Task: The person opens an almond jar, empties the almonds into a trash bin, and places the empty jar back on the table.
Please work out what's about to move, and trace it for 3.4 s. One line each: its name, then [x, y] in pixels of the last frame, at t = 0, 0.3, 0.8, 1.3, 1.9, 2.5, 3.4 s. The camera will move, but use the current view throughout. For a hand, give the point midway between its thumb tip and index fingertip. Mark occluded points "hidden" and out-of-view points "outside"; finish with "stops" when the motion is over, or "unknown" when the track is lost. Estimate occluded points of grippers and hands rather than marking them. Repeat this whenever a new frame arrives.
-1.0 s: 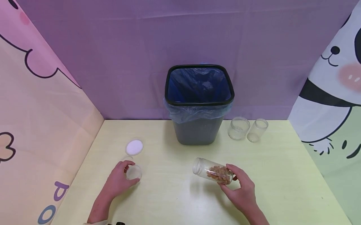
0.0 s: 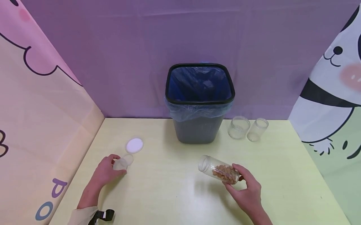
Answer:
clear plastic almond jar: [218, 170] [220, 170] [222, 170] [220, 168] [223, 166] [238, 158] [252, 150]
left hand: [120, 163] [117, 161] [115, 161] [114, 162] [111, 154] [128, 115] [160, 81]
right hand: [223, 173] [224, 173] [226, 173] [225, 171] [228, 169] [241, 163] [255, 157]

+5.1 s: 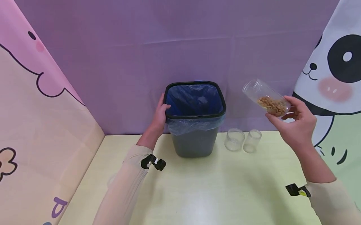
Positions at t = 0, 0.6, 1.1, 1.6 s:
clear plastic almond jar: [266, 98] [256, 81] [244, 79] [237, 82]
right hand: [268, 106] [259, 88] [248, 83] [242, 84]

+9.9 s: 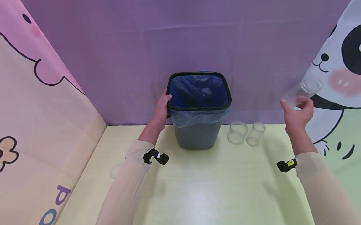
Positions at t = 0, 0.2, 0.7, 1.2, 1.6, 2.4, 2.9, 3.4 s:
clear plastic almond jar: [302, 92] [295, 101] [286, 116] [281, 125] [277, 130] [274, 135] stops
right hand: [282, 99] [277, 106] [271, 122] [268, 130] [266, 135] [263, 140] stops

